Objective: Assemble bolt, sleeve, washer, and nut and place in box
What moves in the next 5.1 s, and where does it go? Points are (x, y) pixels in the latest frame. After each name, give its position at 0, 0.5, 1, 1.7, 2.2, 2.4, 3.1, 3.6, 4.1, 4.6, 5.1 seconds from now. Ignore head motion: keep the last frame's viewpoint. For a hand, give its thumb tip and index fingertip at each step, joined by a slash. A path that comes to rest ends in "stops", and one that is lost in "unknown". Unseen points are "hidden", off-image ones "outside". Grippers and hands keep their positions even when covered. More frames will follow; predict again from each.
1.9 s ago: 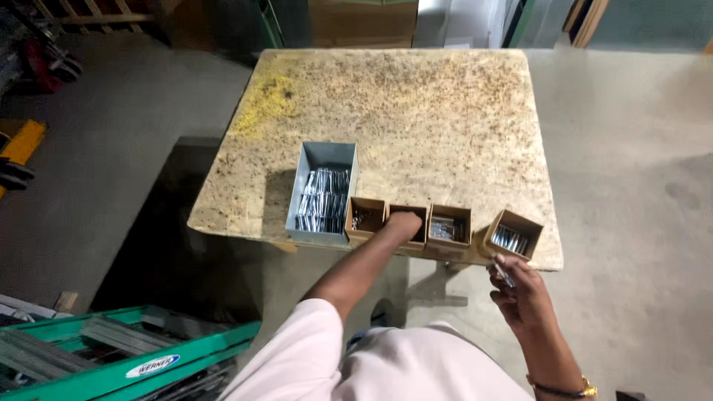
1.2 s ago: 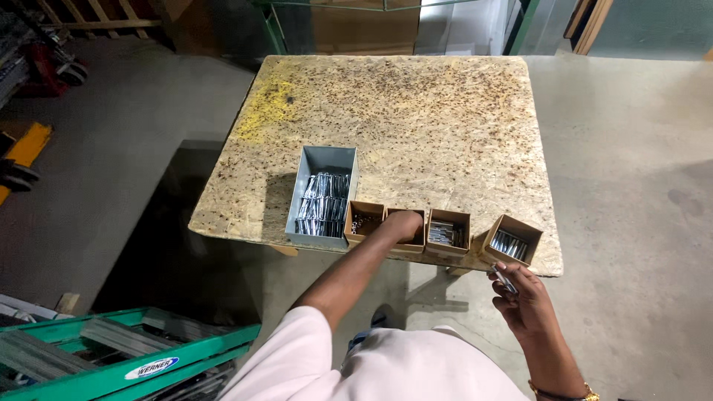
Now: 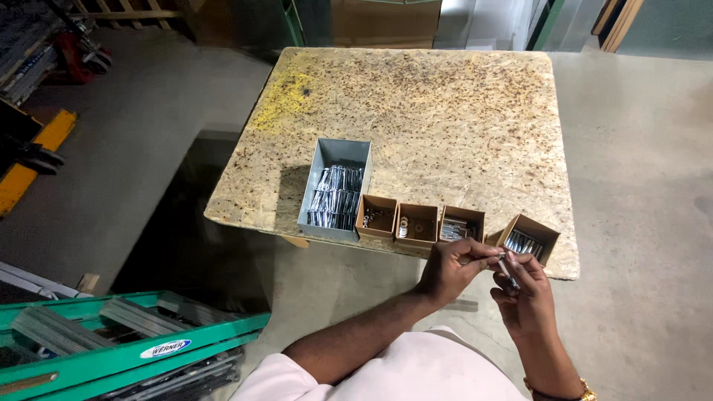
metal bolt with sleeve: (508, 273) (496, 274) (501, 274) (515, 283) (523, 290) (530, 296) (513, 287) (428, 267) (388, 266) (364, 271) (363, 269)
small metal washer: (500, 257) (488, 262) (489, 263) hidden hidden hidden hidden (424, 265) (384, 264) (374, 273) (372, 270)
small metal nut: hidden hidden hidden hidden hidden hidden hidden (412, 264) (362, 260) (345, 268) (342, 265)
left hand: (497, 260)/(494, 254) (475, 274)/(479, 252) (337, 222)/(338, 215) (344, 203)/(340, 204) (377, 214)/(380, 216) (377, 210)/(381, 213) (416, 217)/(414, 213) (417, 273)/(412, 260) (365, 269)/(358, 258) (346, 279)/(340, 267) (340, 268)/(347, 253)
right hand: (507, 256)/(514, 268) (491, 259)/(487, 252) (496, 262)/(494, 259) (506, 271)/(504, 264) (517, 281)/(519, 276) (522, 286)/(524, 282) (505, 280)/(505, 274) (424, 271)/(428, 267) (383, 269)/(385, 266) (373, 256)/(376, 259) (381, 258)/(386, 259)

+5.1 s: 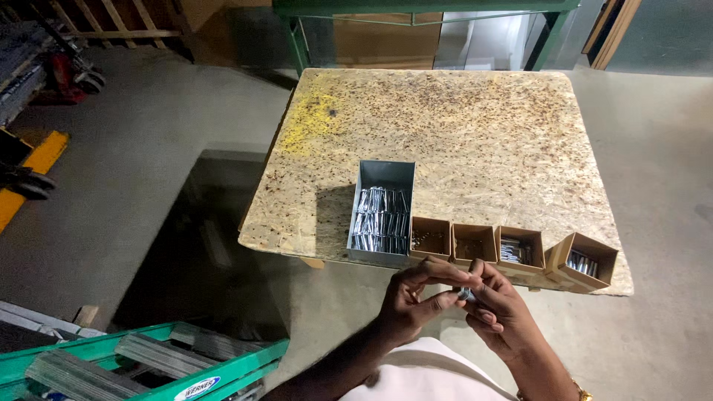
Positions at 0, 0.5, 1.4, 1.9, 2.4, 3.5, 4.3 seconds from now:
metal bolt with sleeve: (468, 295) (477, 290) (477, 274) (476, 270) (479, 271) (489, 290) (365, 191)
small metal washer: (465, 294) (467, 285) (471, 271) (471, 267) (473, 268) (485, 285) hidden
small metal nut: (461, 293) (466, 284) (473, 269) (472, 265) (474, 266) (482, 283) hidden
left hand: (458, 297)/(466, 280) (478, 296)/(466, 269) (473, 274)/(456, 258) (476, 276)/(454, 261) (477, 275)/(456, 253) (490, 296)/(479, 276) (370, 185)/(372, 184)
right hand: (475, 282)/(477, 283) (480, 274)/(487, 284) (474, 259)/(486, 270) (475, 258)/(488, 268) (478, 256)/(482, 262) (481, 273)/(476, 274) (502, 262)/(500, 262)

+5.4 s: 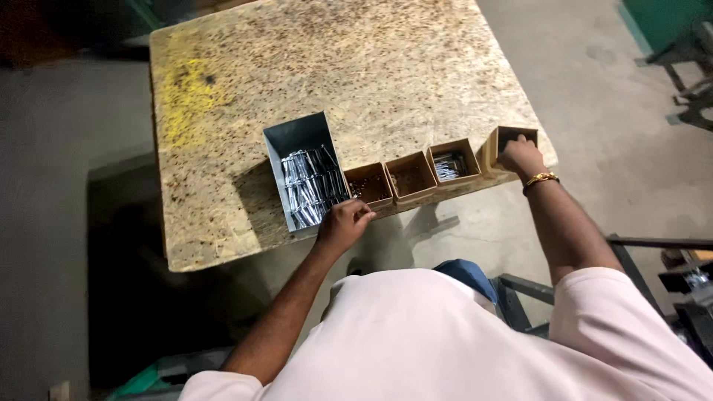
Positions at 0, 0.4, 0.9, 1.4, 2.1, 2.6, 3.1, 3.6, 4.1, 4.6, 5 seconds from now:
silver metal bolt: hidden hidden hidden hidden hidden hidden (501, 150) (467, 167) (456, 160) (454, 169) (474, 187)
silver metal sleeve: hidden hidden hidden hidden hidden hidden (454, 145) (448, 153) (430, 150) (454, 169) (474, 187)
left hand: (371, 216)/(369, 215) (425, 199)/(421, 199) (460, 177)/(455, 174) (446, 170)/(447, 166) (446, 169)/(444, 168) (450, 165)/(451, 165) (467, 156)/(459, 144) (455, 156)/(441, 148) (438, 155)/(424, 142) (425, 154)/(423, 157) (414, 175)/(414, 180)
right hand: (494, 158)/(509, 151) (501, 153)/(509, 150) (489, 145)/(494, 148) (504, 158)/(504, 157) (503, 151)/(505, 158) (504, 149)/(507, 153) (512, 145)/(499, 146) (474, 166)/(465, 164) (468, 159)/(462, 158) (454, 162)/(452, 167) (472, 177)/(473, 185)

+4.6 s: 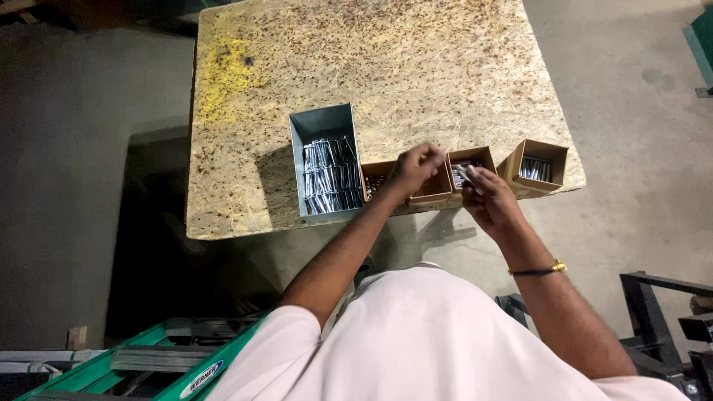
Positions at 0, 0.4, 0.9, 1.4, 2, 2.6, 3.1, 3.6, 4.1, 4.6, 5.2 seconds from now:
silver metal bolt: (468, 175) (486, 196) (492, 205) (466, 186) (452, 174) (473, 202) (518, 223) (485, 238) (479, 260) (462, 278) (461, 296)
silver metal sleeve: (468, 175) (486, 196) (492, 205) (467, 188) hidden hidden hidden hidden hidden hidden (462, 291)
small metal washer: hidden hidden hidden (457, 171) (448, 169) (472, 200) (518, 222) (482, 238) (476, 259) (457, 277) (441, 286)
small metal nut: hidden hidden hidden hidden hidden hidden hidden (497, 251) (491, 279) (460, 292) (439, 299)
left hand: (442, 157)/(440, 160) (432, 178)/(431, 183) (437, 180)/(438, 187) (453, 176)/(458, 168) (417, 161)/(416, 151) (391, 182)/(392, 186) (392, 177)/(387, 184) (487, 269)/(496, 254) (489, 283)/(496, 268) (460, 296)/(464, 279) (440, 301)/(441, 289)
right hand: (469, 168)/(466, 172) (486, 186)/(486, 193) (491, 193)/(494, 201) (466, 174)/(467, 180) (456, 169)/(454, 172) (482, 206)/(475, 198) (528, 225)/(521, 229) (489, 235)/(492, 239) (481, 252)/(480, 259) (465, 273)/(460, 281) (447, 299)/(451, 299)

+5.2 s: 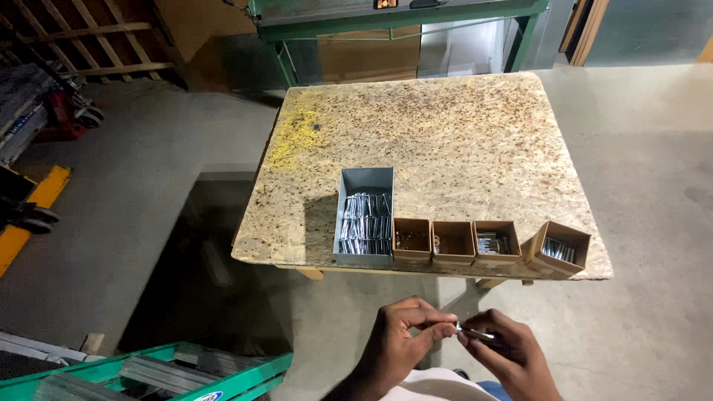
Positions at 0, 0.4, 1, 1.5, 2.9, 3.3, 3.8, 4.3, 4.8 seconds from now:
silver metal bolt: (475, 334) (477, 335) (481, 327) (476, 323) (467, 320) (469, 318) (478, 310) (479, 272) (466, 267)
silver metal sleeve: (477, 335) hidden hidden hidden hidden hidden (479, 312) (481, 273) (467, 267)
small metal washer: (458, 327) (468, 330) (470, 325) (472, 321) (464, 316) (465, 315) (471, 306) (467, 265) (455, 261)
small metal nut: (453, 326) (465, 333) (467, 326) (468, 320) (459, 320) (463, 314) (471, 304) (466, 261) (453, 259)
left hand: (455, 328)/(456, 319) (468, 340)/(464, 332) (472, 332)/(479, 332) (471, 331)/(460, 305) (449, 322)/(454, 304) (461, 319)/(459, 296) (470, 311)/(445, 292) (465, 267)/(441, 265) (469, 276)/(444, 259)
right hand: (462, 340)/(465, 341) (471, 335)/(476, 335) (476, 330)/(481, 327) (479, 327)/(492, 332) (472, 320)/(486, 328) (470, 317)/(476, 321) (474, 290)/(476, 310) (488, 269)/(490, 292) (479, 271)/(476, 297)

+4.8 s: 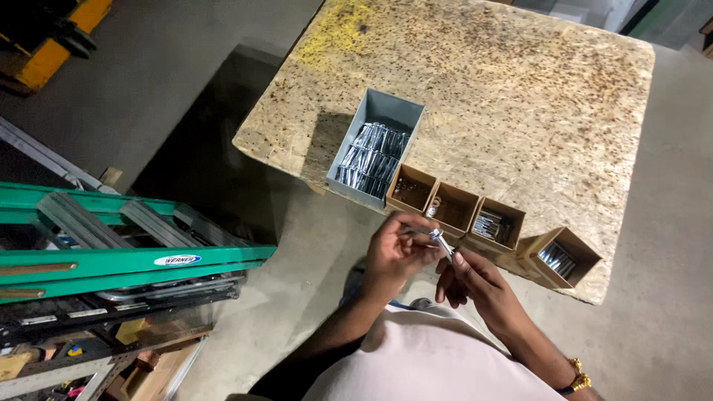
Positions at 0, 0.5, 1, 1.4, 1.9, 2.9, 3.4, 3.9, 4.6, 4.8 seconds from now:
silver metal bolt: (444, 245) (363, 149) hidden hidden hidden hidden hidden hidden hidden hidden
silver metal bolt: hidden hidden hidden hidden hidden hidden hidden (540, 271) (499, 221) (499, 225)
silver metal sleeve: hidden hidden hidden hidden hidden hidden hidden (521, 203) (477, 190) (478, 194)
left hand: (443, 256)/(425, 229) (368, 153)/(366, 149) (378, 126)/(377, 130) (393, 155)/(388, 151) (406, 227)/(401, 222) (501, 243)/(501, 240) (502, 236)/(498, 238) (514, 200)/(516, 191) (475, 189)/(474, 179) (474, 195)/(476, 184)
right hand: (456, 255)/(442, 277) (441, 230)/(442, 230) (460, 243)/(461, 249) (542, 276)/(542, 280) (556, 261)/(566, 264) (568, 258)/(568, 262) (568, 252)/(577, 241) (546, 274)/(546, 259) (508, 210)/(517, 207) (514, 215)/(520, 212)

